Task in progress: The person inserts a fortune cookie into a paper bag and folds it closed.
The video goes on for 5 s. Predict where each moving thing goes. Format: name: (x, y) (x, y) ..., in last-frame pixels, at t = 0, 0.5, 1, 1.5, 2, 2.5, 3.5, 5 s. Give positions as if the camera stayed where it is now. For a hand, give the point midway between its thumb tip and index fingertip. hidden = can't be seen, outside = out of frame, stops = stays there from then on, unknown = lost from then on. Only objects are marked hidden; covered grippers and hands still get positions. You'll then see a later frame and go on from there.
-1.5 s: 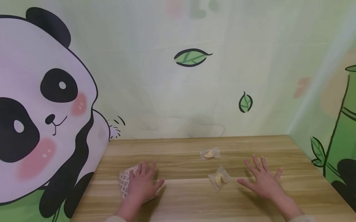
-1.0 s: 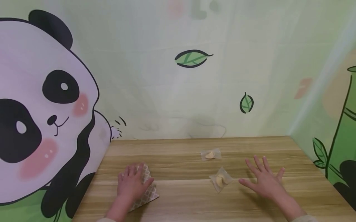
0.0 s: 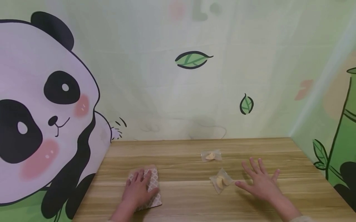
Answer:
patterned paper bag: (145, 187) (158, 191) (160, 192) (157, 191) (159, 192) (168, 193) (171, 195) (172, 192)
left hand: (154, 174) (166, 180) (168, 180) (163, 170) (170, 180) (179, 188) (179, 187) (178, 185)
right hand: (232, 167) (226, 169) (221, 169) (219, 168) (216, 169) (207, 173) (184, 186) (185, 187)

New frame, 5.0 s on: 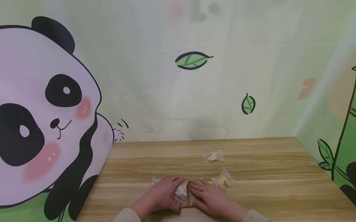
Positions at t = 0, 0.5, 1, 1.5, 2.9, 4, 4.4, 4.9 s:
wrapped fortune cookie: (213, 157) (213, 157) (213, 157) (213, 157) (206, 162) (195, 189) (194, 187) (192, 190)
right hand: (188, 188) (189, 188) (191, 186) (203, 152) (205, 160) (193, 181) stops

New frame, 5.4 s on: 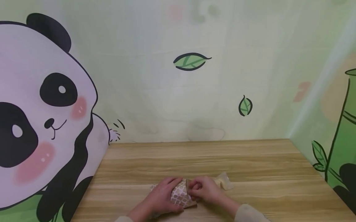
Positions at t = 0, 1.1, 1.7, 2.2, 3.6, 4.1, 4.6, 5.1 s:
wrapped fortune cookie: (222, 183) (222, 183) (220, 184) (224, 187) (201, 188) (197, 194) (200, 187) (194, 187)
right hand: (186, 184) (204, 169) (211, 172) (214, 178) (198, 174) (194, 179) (199, 175) (193, 176)

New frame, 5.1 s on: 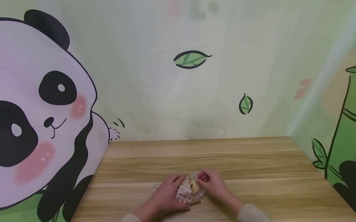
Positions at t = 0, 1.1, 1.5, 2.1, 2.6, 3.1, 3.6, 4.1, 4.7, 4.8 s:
patterned paper bag: (179, 192) (179, 192) (180, 192) (180, 191) (180, 190) (179, 192) (183, 190) (190, 180) stops
left hand: (185, 184) (185, 183) (186, 183) (185, 181) (185, 180) (185, 175) (179, 162) (180, 161) stops
right hand: (194, 174) (191, 175) (190, 173) (194, 181) (194, 189) (195, 185) (196, 168) (200, 161) (197, 164) (198, 164)

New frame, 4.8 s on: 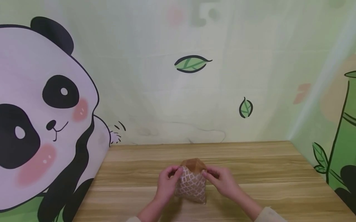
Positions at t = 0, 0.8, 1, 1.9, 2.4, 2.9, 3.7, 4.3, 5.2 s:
patterned paper bag: (191, 183) (193, 186) (192, 187) (194, 190) (195, 193) (195, 194) (195, 195) (196, 197) (196, 199)
left hand: (180, 163) (182, 167) (182, 169) (181, 170) (181, 171) (178, 170) (180, 167) (181, 167) (183, 171)

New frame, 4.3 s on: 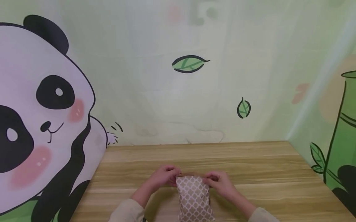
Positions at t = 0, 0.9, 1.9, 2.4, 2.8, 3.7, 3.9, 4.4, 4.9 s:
left hand: (179, 168) (181, 172) (178, 175) (179, 175) (179, 174) (179, 175) (179, 175) (178, 176) (186, 176)
right hand: (199, 174) (199, 175) (201, 170) (189, 169) (185, 175) (190, 177) (190, 176) (196, 177) (195, 178)

